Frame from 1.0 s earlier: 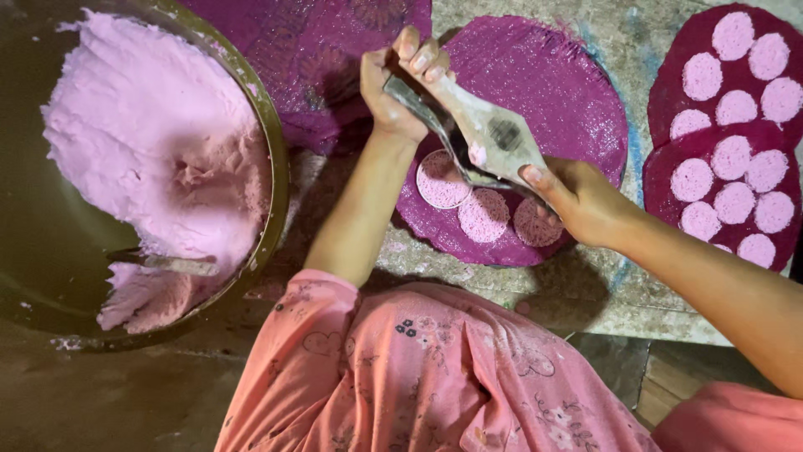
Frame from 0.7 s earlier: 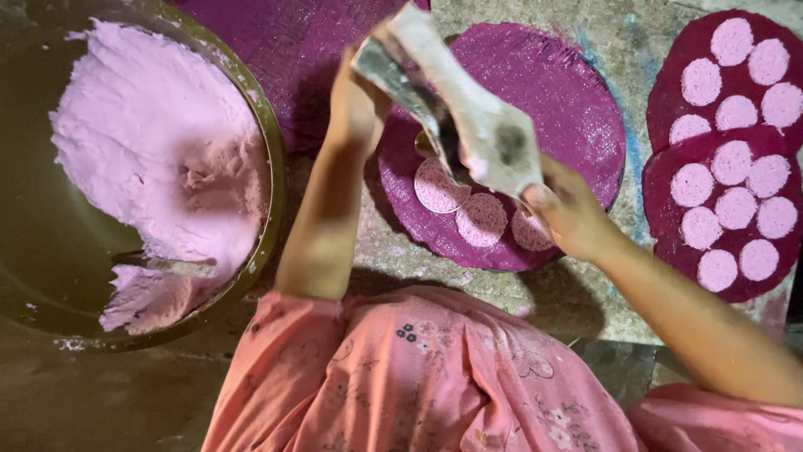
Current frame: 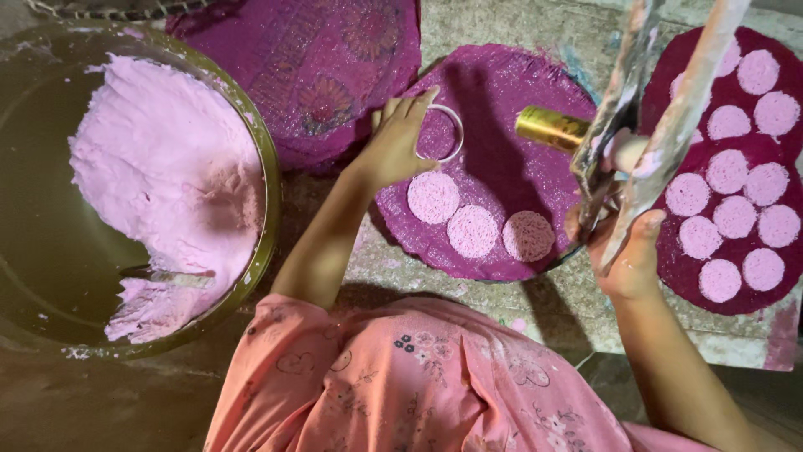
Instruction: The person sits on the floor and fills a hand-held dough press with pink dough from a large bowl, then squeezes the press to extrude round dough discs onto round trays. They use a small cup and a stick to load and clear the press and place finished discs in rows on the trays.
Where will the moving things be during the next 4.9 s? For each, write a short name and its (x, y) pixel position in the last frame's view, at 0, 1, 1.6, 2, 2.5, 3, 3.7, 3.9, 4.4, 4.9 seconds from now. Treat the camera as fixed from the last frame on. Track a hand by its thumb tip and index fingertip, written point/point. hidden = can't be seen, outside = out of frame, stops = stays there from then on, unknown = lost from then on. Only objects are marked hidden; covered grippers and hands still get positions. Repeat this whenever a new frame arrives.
wooden hand-held dough press: (624, 153) (449, 117) (438, 110) (454, 94) (467, 88) (634, 159) (455, 306) (401, 395) (141, 308) outside
white ring mold: (435, 133) (432, 140) (432, 140) (432, 140) (432, 140) (443, 128) (471, 86) stops
left hand: (439, 173)/(432, 88) (322, 26)/(365, 55) (320, 7)/(360, 42) outside/(375, 20) (356, 8)/(400, 13) (462, 155)/(424, 77) (424, 317)/(441, 298) (376, 335)/(394, 332) (111, 332)/(126, 314) (52, 279)/(41, 270)
right hand: (666, 228)/(603, 172) (495, 131)/(505, 164) (482, 125)/(483, 137) (500, 110)/(501, 117) (511, 123)/(504, 139) (649, 209)/(596, 199) (527, 335)/(547, 300) (471, 439)/(479, 368) (343, 228)/(361, 214) (200, 261)/(206, 247)

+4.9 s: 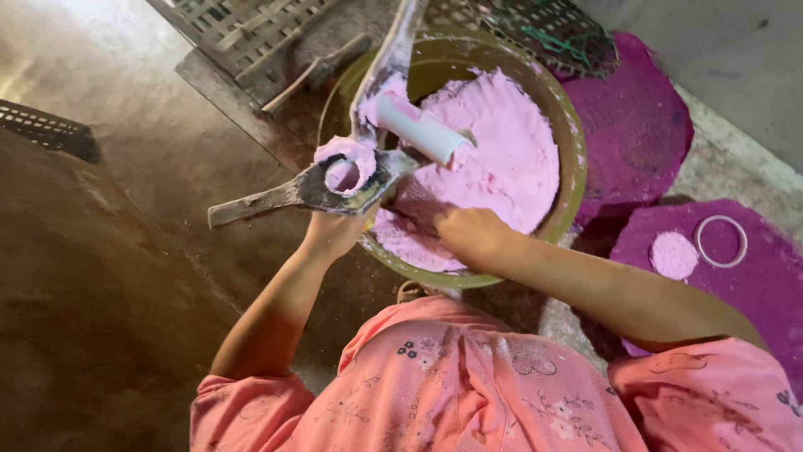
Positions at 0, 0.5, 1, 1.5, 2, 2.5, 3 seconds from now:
wooden hand-held dough press: (355, 161) (361, 151) (378, 135) (406, 126) (437, 153) (409, 141) (420, 125)
flat wooden dough stick: hidden hidden (496, 188) (503, 202) (507, 174) (418, 116) (479, 174)
left hand: (381, 191)/(375, 181) (388, 172)/(376, 157) (398, 133)/(372, 78) (407, 130)/(393, 58) (412, 136)/(428, 85) (429, 157)/(402, 104) (421, 139)/(420, 104)
right hand: (442, 239)/(449, 231) (449, 251)/(453, 228) (530, 217)/(510, 194) (504, 214)/(487, 203) (524, 199)/(509, 192) (496, 195)/(467, 140) (498, 212)/(489, 175)

